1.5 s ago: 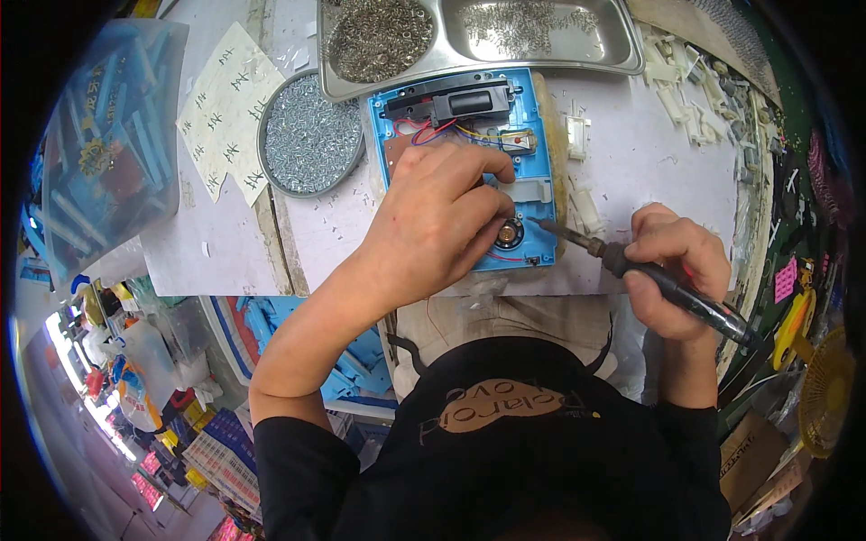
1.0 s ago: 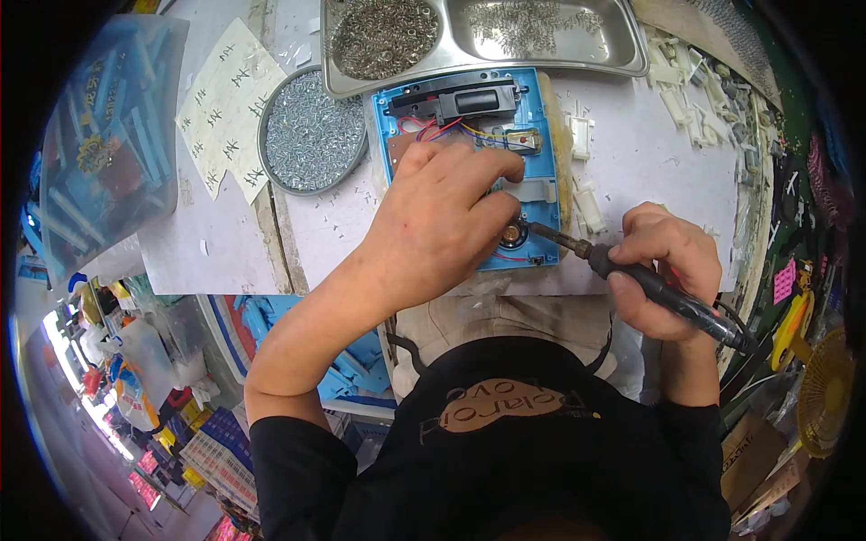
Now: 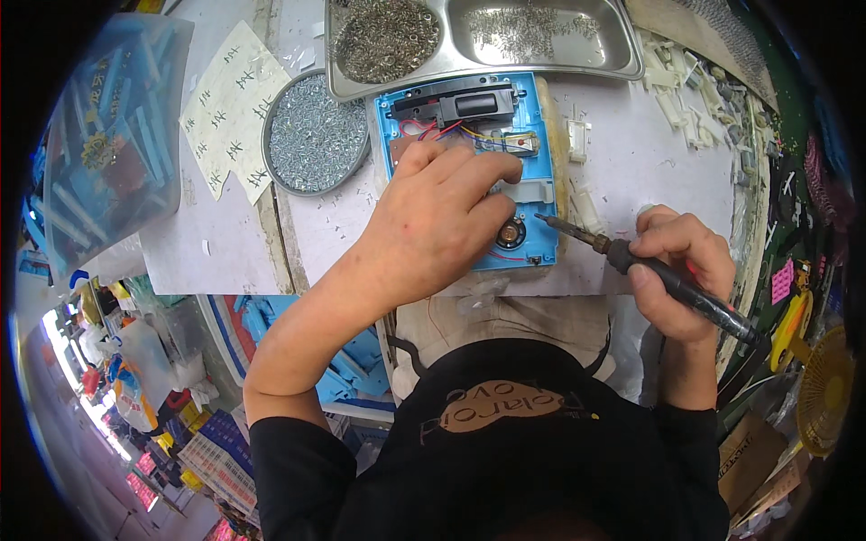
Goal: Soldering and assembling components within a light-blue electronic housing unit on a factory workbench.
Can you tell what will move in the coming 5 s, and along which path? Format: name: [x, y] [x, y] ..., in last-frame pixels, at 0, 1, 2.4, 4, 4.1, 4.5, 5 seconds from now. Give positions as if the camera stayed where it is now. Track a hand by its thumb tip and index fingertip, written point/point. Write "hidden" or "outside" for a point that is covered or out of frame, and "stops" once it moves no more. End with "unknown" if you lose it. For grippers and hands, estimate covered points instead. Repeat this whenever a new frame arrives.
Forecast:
black-handled soldering iron: [655, 273] [839, 312] hidden hidden hidden hidden hidden
left hand: [485, 221]/[504, 211] [479, 243]/[503, 224] [471, 229]/[478, 204] [450, 238]/[491, 210] [449, 237]/[489, 209] [462, 185]/[491, 149] [489, 184]/[506, 149]
right hand: [628, 269]/[638, 244] [848, 304]/[847, 303] [507, 223]/[517, 196] [525, 244]/[531, 232] [525, 245]/[531, 233] [528, 144]/[561, 145] [534, 154]/[551, 147]

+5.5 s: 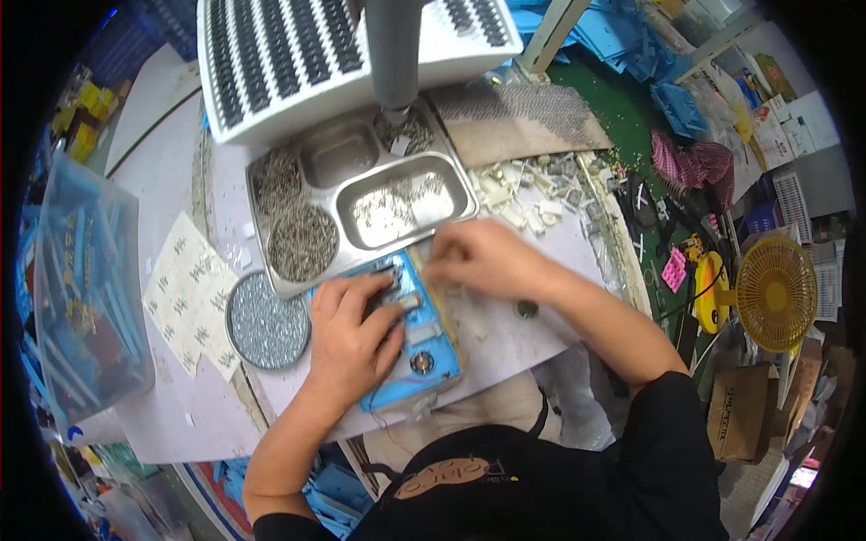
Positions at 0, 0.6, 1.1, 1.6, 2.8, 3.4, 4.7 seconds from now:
light-blue plastic cover panel: hidden hidden hidden [692, 95] [316, 345] [346, 332] [386, 331]
left hand: [390, 328]/[398, 303] [386, 310]/[378, 285] [390, 296]/[394, 269] [387, 294]/[398, 271] [242, 345]/[237, 300] [278, 347]/[278, 304] [365, 337]/[317, 290]
right hand: [432, 269]/[443, 261] [604, 57]/[609, 34] [658, 70]/[659, 60] [740, 141]/[741, 125] [457, 333]/[445, 288] [461, 335]/[448, 296] [450, 350]/[443, 288]

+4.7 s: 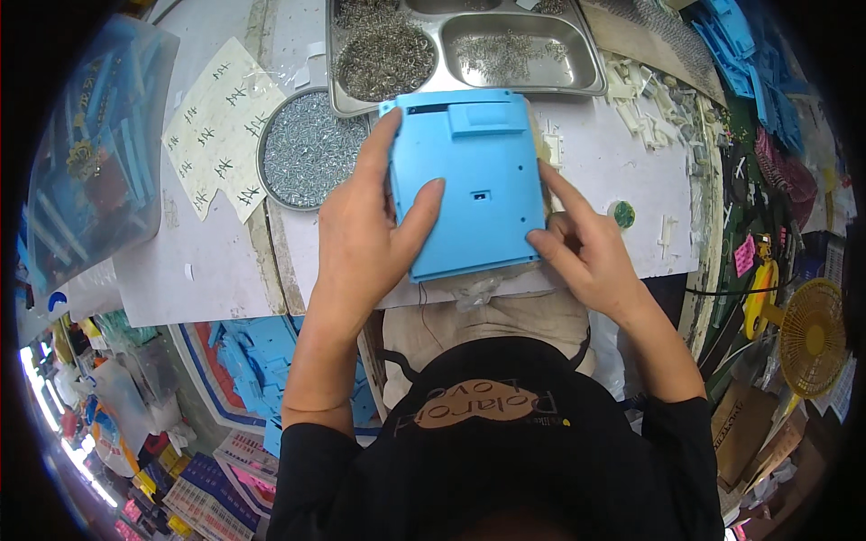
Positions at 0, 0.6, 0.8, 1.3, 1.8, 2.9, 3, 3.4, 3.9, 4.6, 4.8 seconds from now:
light-blue plastic cover panel: [465, 184] [461, 187] [462, 176] [460, 176] [484, 199] stops
left hand: [438, 185]/[390, 115] [415, 231]/[391, 190] [412, 228]/[393, 184] [426, 254]/[389, 172] [456, 273]/[407, 185] [319, 176]/[315, 175] [319, 177]/[314, 176] [316, 167]/[312, 168] [373, 171]/[371, 171] [408, 175]/[396, 173] [494, 226]/[489, 196]
right hand: [533, 231]/[543, 157] [523, 239]/[517, 155] [523, 230]/[519, 148] [526, 235]/[521, 145] [551, 264]/[543, 169] [333, 124]/[331, 120] [335, 128]/[333, 122] [313, 120]/[313, 112] [381, 99]/[376, 85] [543, 122]/[542, 110] [544, 178]/[543, 162]

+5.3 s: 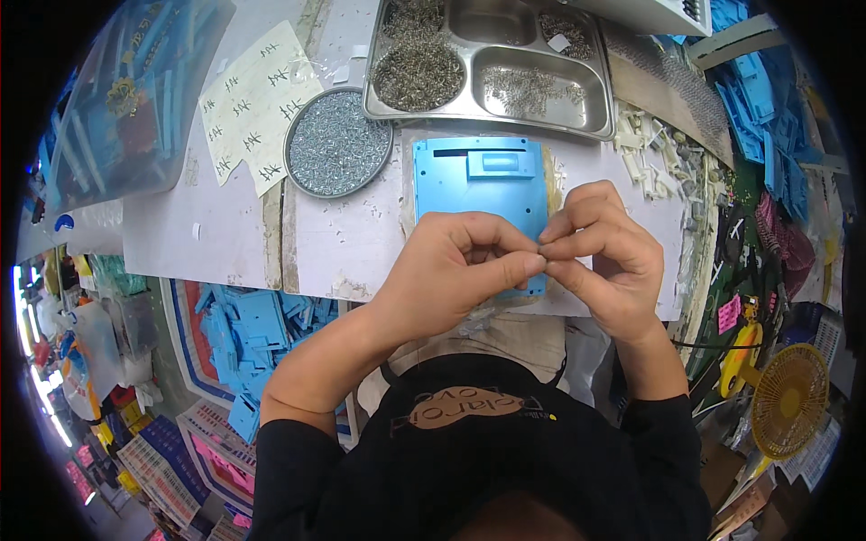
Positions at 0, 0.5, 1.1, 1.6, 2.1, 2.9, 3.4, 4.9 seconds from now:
left hand: [536, 263]/[536, 261] [506, 283]/[503, 280] [467, 241]/[450, 237] [524, 215]/[519, 207] [399, 190]/[379, 173] [305, 154]/[297, 160] [305, 154]/[292, 167] [454, 215]/[462, 201]
right hand: [544, 270]/[548, 256] [570, 240]/[578, 226] [524, 143]/[535, 141] [524, 141]/[536, 137] [562, 201]/[565, 194] [343, 128]/[344, 127] [396, 78]/[400, 73] [535, 147]/[542, 143]

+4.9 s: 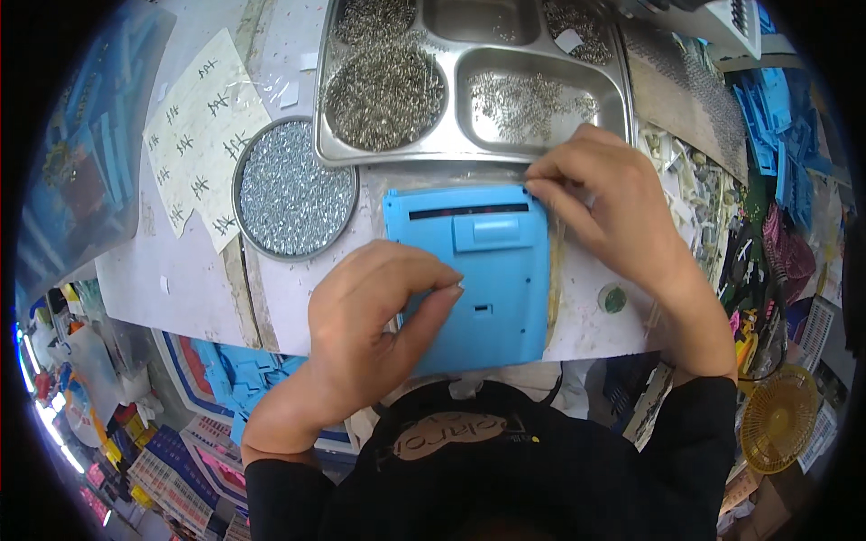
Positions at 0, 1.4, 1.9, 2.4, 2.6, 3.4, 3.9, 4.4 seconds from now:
gray electric screwdriver: hidden hidden hidden hidden [719, 479] [665, 512] [756, 306] [750, 407]
left hand: [440, 291]/[449, 281] [500, 321]/[508, 316] [492, 338]/[508, 331] [484, 332]/[483, 328] [500, 339]/[499, 333] [497, 337]/[489, 332] [305, 176]/[289, 167] [281, 162]/[271, 159]
right hand: [538, 189]/[547, 183] [528, 185]/[531, 171] [662, 155]/[668, 110] unknown

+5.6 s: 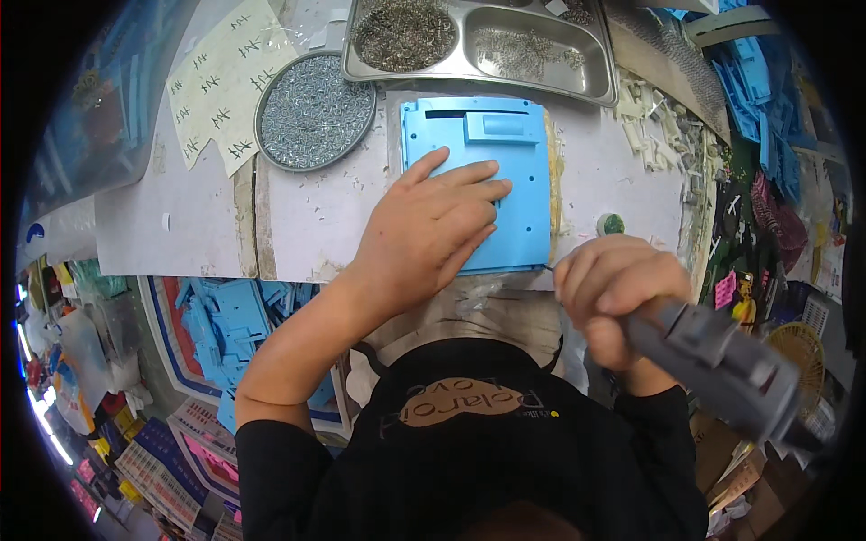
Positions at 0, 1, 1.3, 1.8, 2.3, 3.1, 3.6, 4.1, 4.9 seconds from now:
gray electric screwdriver: [704, 358] [713, 241] [716, 163] [683, 227] [736, 116] [681, 113] [596, 109] outside [526, 22]
left hand: [482, 225]/[483, 218] [491, 232]/[499, 215] [480, 226]/[488, 210] [466, 215]/[469, 201] [462, 220]/[465, 210] [464, 215]/[464, 206] [453, 226]/[445, 213] [441, 215]/[427, 219] [450, 213]/[432, 221]
right hand: [568, 325]/[607, 301] [549, 203]/[584, 184] [629, 216]/[617, 152] [537, 260]/[548, 190] [667, 105]/[658, 49] [705, 183]/[631, 54] [579, 192]/[508, 81] outside [377, 82]/[407, 64]

